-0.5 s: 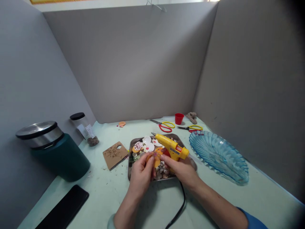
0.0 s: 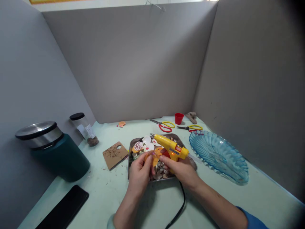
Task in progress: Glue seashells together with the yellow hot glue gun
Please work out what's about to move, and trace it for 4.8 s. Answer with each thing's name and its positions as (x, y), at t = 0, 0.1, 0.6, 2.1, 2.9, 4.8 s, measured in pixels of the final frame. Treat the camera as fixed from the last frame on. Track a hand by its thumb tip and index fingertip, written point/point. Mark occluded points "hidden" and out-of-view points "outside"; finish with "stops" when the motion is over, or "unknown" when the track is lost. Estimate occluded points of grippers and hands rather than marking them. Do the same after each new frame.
flat orange ornament: (154, 160) (154, 160) (155, 160) (153, 161) (153, 161) (216, 157)
left hand: (154, 154)/(155, 158) (155, 154)/(156, 159) (155, 155)/(156, 156) (157, 155)/(158, 157) (157, 155)/(158, 158) (174, 148)/(175, 143)
right hand: (160, 157)/(161, 155) (160, 157)/(161, 155) (161, 155)/(161, 154) (160, 155)/(159, 149) (160, 155)/(159, 151) (165, 147)/(164, 153)

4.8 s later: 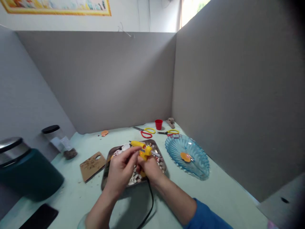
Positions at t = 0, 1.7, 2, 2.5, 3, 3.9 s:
left hand: (139, 153)/(142, 149) (99, 223)/(98, 223) (108, 166)/(113, 167) (117, 164)/(119, 167) (121, 169)/(122, 168) (126, 155)/(123, 154)
right hand: (136, 153)/(136, 159) (133, 157)/(135, 160) (133, 157)/(135, 160) (133, 157)/(135, 160) (133, 158)/(134, 159) (137, 155)/(140, 152)

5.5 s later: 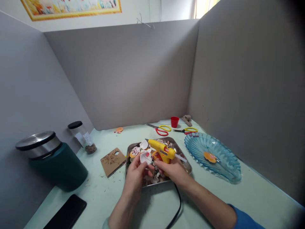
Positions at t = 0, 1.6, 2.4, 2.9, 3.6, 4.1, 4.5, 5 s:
yellow hot glue gun: (163, 150) (160, 155) stops
flat white ornament with red spot: (146, 158) (139, 157) (139, 157) (139, 156) (139, 156) (138, 156) stops
left hand: (150, 159)/(148, 154) (143, 155)/(140, 156) (143, 155)/(140, 156) (143, 155)/(140, 156) (143, 155)/(140, 157) (142, 155)/(139, 156) stops
right hand: (155, 161)/(156, 159) (154, 165)/(154, 166) stops

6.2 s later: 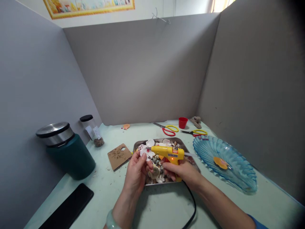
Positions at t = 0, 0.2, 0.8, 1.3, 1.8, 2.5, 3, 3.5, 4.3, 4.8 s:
yellow hot glue gun: (170, 153) (169, 154) (169, 153) (170, 152) (170, 152) (169, 152) (168, 154) (168, 154) (163, 162) (163, 163)

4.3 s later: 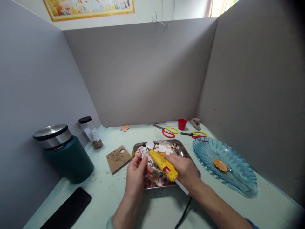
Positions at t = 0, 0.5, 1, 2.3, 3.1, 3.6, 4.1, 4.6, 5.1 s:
yellow hot glue gun: (163, 165) (163, 166) (163, 166) (163, 167) (168, 160) (171, 154) stops

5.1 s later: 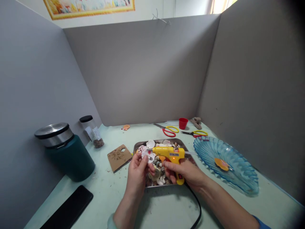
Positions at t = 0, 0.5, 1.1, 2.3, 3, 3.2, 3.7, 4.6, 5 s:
flat white ornament with red spot: (148, 155) (149, 156) (148, 156) (148, 155) (146, 155) (146, 154) (147, 155) (149, 156) (155, 161)
left hand: (150, 155)/(147, 157) (151, 155)/(147, 158) (150, 154)/(147, 157) (150, 154)/(145, 157) (148, 154)/(143, 156) (148, 154)/(143, 157) (149, 155)/(146, 156) (151, 155)/(148, 157) (158, 158)/(152, 161)

